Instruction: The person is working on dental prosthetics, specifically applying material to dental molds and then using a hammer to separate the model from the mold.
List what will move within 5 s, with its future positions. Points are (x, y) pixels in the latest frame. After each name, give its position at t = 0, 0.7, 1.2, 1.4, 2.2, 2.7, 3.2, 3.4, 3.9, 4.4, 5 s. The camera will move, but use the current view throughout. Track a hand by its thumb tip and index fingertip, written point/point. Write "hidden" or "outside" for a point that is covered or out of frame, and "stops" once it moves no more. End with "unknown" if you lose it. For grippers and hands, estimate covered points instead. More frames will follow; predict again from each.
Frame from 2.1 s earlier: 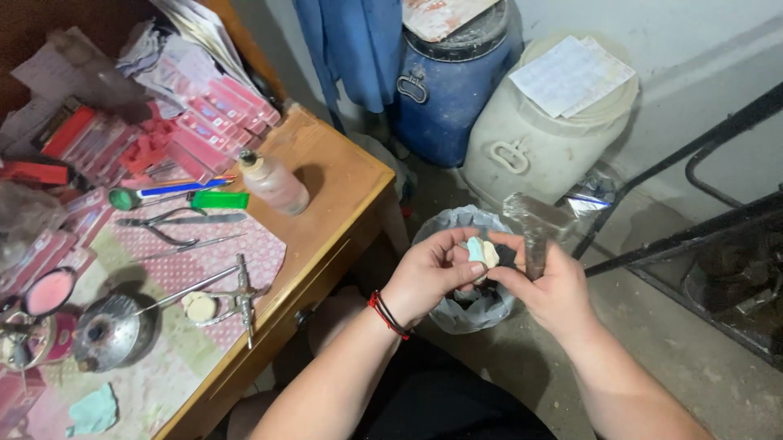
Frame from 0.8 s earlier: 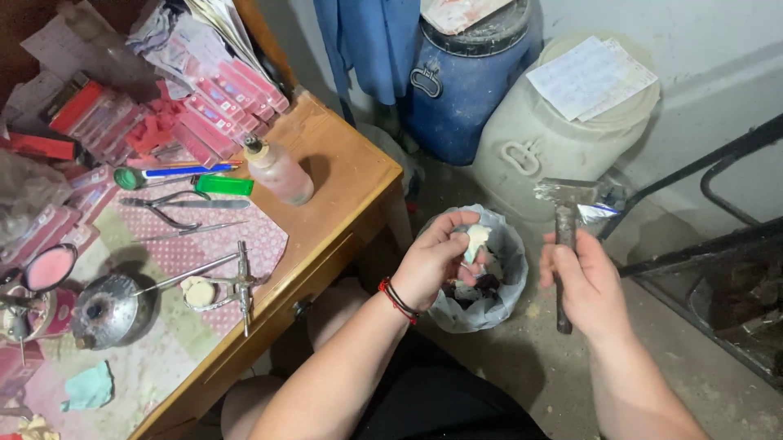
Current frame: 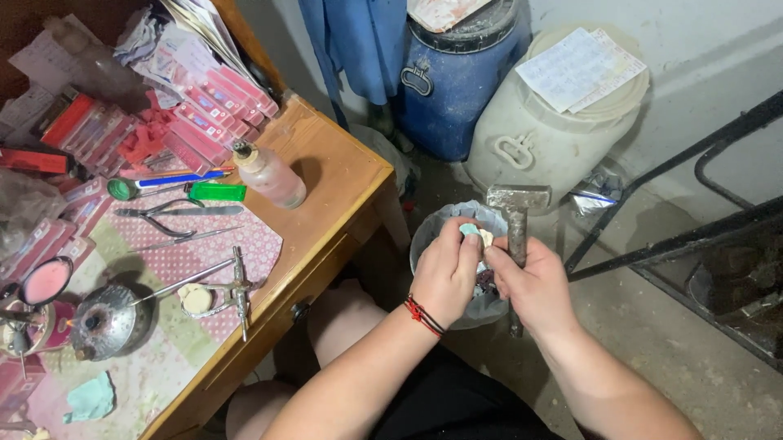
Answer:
metal hammer: (517, 229) (525, 246) (511, 248) (594, 256) (512, 254) (511, 250) (604, 250) (603, 245) (511, 265) (340, 320) (411, 352)
small teal dental cast fragment: (472, 232) (471, 217) (478, 218) (481, 219) hidden hidden (458, 213) (453, 223) (331, 328) (216, 428) outside
wooden tool drawer: (318, 286) (318, 286) (318, 286) (318, 286) (318, 286) (318, 286) (318, 286) (318, 286) (318, 286) (318, 286) (356, 318)
left hand: (472, 236)/(479, 228) (452, 195)/(464, 206) (468, 201)/(473, 211) (464, 198)/(471, 212) (475, 193)/(475, 193) (460, 189)/(467, 210) (450, 188)/(469, 208) (448, 194)/(468, 218) (369, 275)/(375, 292) (224, 426)/(241, 409) outside
right hand: (487, 248)/(493, 248) (535, 270)/(514, 254) (514, 279)/(520, 287) (569, 283)/(563, 283) (512, 281)/(515, 280) (510, 281)/(522, 291) (589, 270)/(572, 281) (584, 271)/(565, 285) (516, 282)/(534, 289) (353, 339)/(325, 328) (437, 358)/(411, 343)

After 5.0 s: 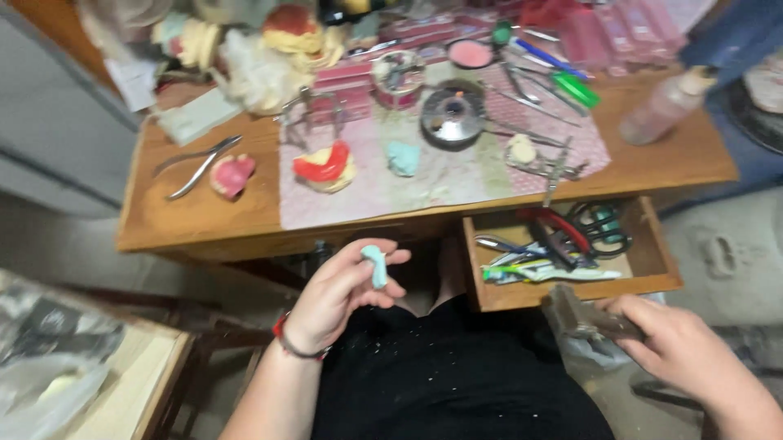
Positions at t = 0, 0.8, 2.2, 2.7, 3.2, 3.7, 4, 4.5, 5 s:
metal hammer: (599, 323) (553, 226) hidden hidden hidden hidden hidden hidden hidden
small teal dental cast fragment: (376, 265) (345, 260) (337, 212) (376, 198) (368, 172) (388, 172) stops
large teal dental cast: (403, 158) (403, 158) (391, 162) (406, 186) (419, 172) (419, 188) stops
left hand: (373, 265)/(393, 247) (350, 272)/(356, 240) (340, 222)/(342, 194) (380, 208)/(382, 182) (370, 184)/(371, 154) (380, 180)/(384, 157) (390, 183)/(391, 158) stops
right hand: (625, 344)/(608, 316) (562, 332)/(577, 273) (392, 181)/(389, 160) (420, 188)/(402, 178) (430, 183)/(433, 154) (430, 199)/(425, 168) (428, 203)/(427, 170) (429, 203)/(428, 165) (429, 204)/(429, 178)

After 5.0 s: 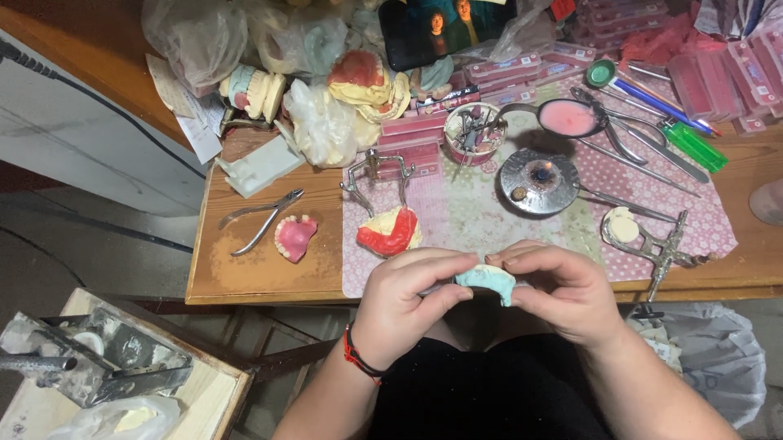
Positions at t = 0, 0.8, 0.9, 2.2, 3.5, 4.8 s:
small teal dental cast fragment: (469, 279) (467, 303) (471, 307) (462, 289) (464, 231) hidden
large teal dental cast: (492, 281) (492, 301) (494, 302) (482, 291) (477, 235) (477, 232)
small metal articulator with ring ends: (652, 247) (652, 247) (652, 247) (652, 247) (645, 246) (497, 345)
left hand: (471, 286)/(475, 257) (480, 324)/(483, 280) (480, 321)/(488, 287) (468, 305)/(469, 255) (476, 245)/(468, 209) (499, 346)/(513, 320)
right hand: (508, 298)/(509, 269) (519, 298)/(500, 287) (519, 296)/(499, 287) (506, 307)/(490, 263) (666, 264)/(681, 241) (649, 339)/(658, 322)

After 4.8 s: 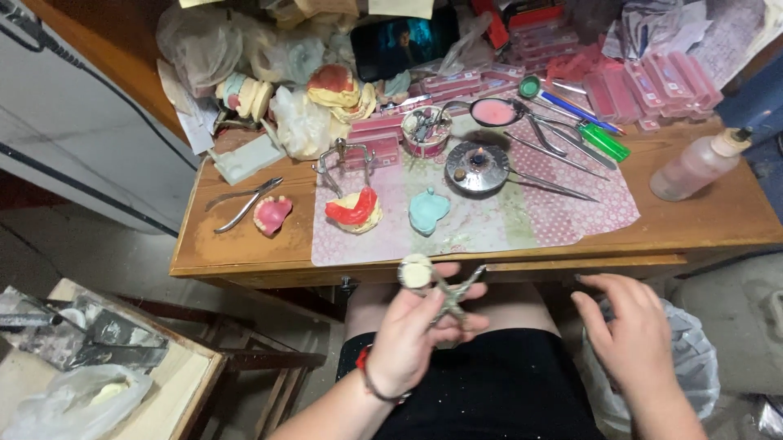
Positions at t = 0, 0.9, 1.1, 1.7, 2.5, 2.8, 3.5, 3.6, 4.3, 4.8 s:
metal hammer: hidden (575, 289) (557, 273) (720, 411) (725, 318) outside outside outside (781, 358) (701, 312)
small metal articulator with ring ends: (442, 291) (421, 315) (424, 332) (472, 321) (652, 306) (742, 312) (738, 340) (733, 334) (692, 344) (603, 312)
left hand: (441, 288)/(456, 272) (424, 340)/(416, 301) (421, 353)/(423, 311) (466, 326)/(462, 299) (645, 321)/(663, 307) (730, 321)/(746, 311) (732, 342)/(748, 315) (730, 335)/(746, 313) (684, 357)/(662, 348) (605, 311)/(600, 311)
right hand: (578, 297)/(585, 283) (584, 327)/(600, 303) (582, 295)/(576, 278) outside (695, 340)/(696, 340) outside outside outside (744, 385)/(754, 389) (695, 344)/(700, 338)

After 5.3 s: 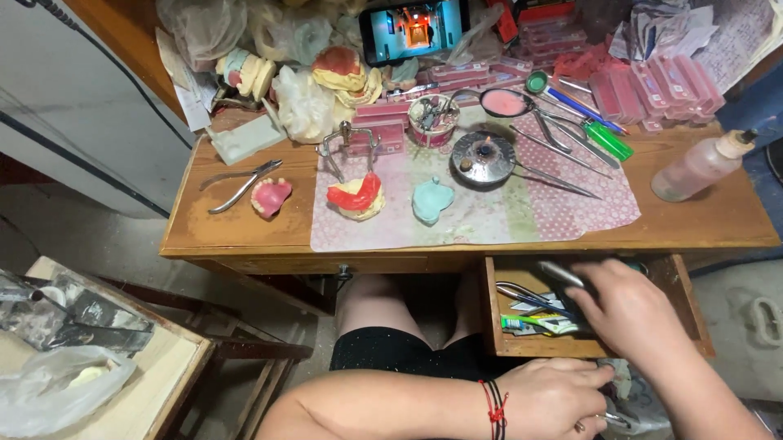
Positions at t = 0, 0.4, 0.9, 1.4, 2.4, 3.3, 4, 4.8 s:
metal hammer: (565, 276) (600, 266) (532, 274) hidden hidden hidden hidden hidden
small metal articulator with ring ends: (615, 419) (600, 376) (602, 366) (582, 333) (751, 410) (447, 322) (193, 222) (204, 217)
wooden tool drawer: (593, 312) (570, 303) (591, 289) (583, 275) (599, 272) (599, 272) (599, 272) hidden
left hand: (603, 424)/(591, 415) (586, 378)/(588, 369) (584, 369)/(566, 363) (573, 333)/(569, 330) (662, 385)/(681, 357) (450, 363)/(464, 347) (192, 235)/(202, 226) (342, 244)/(345, 229)
right hand: (573, 292)/(574, 269) (615, 286)/(614, 279) (572, 291)/(536, 268) (667, 324)/(637, 310) (761, 404)/(743, 404) (464, 344)/(454, 268) (506, 237)/(513, 216) (461, 235)/(482, 202)

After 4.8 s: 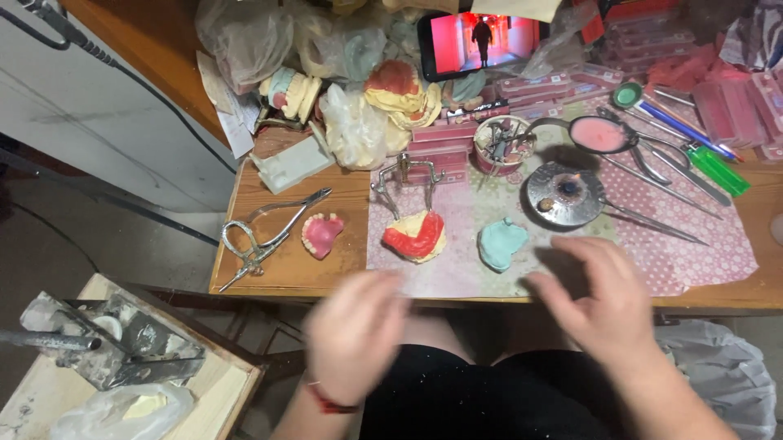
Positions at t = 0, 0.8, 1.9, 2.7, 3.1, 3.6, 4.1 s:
left hand: (398, 297)/(401, 280) (440, 252)/(425, 209) (425, 249)/(419, 218) stops
right hand: (528, 281)/(555, 244) (647, 73)/(640, 56) (609, 2)/outside outside outside outside outside

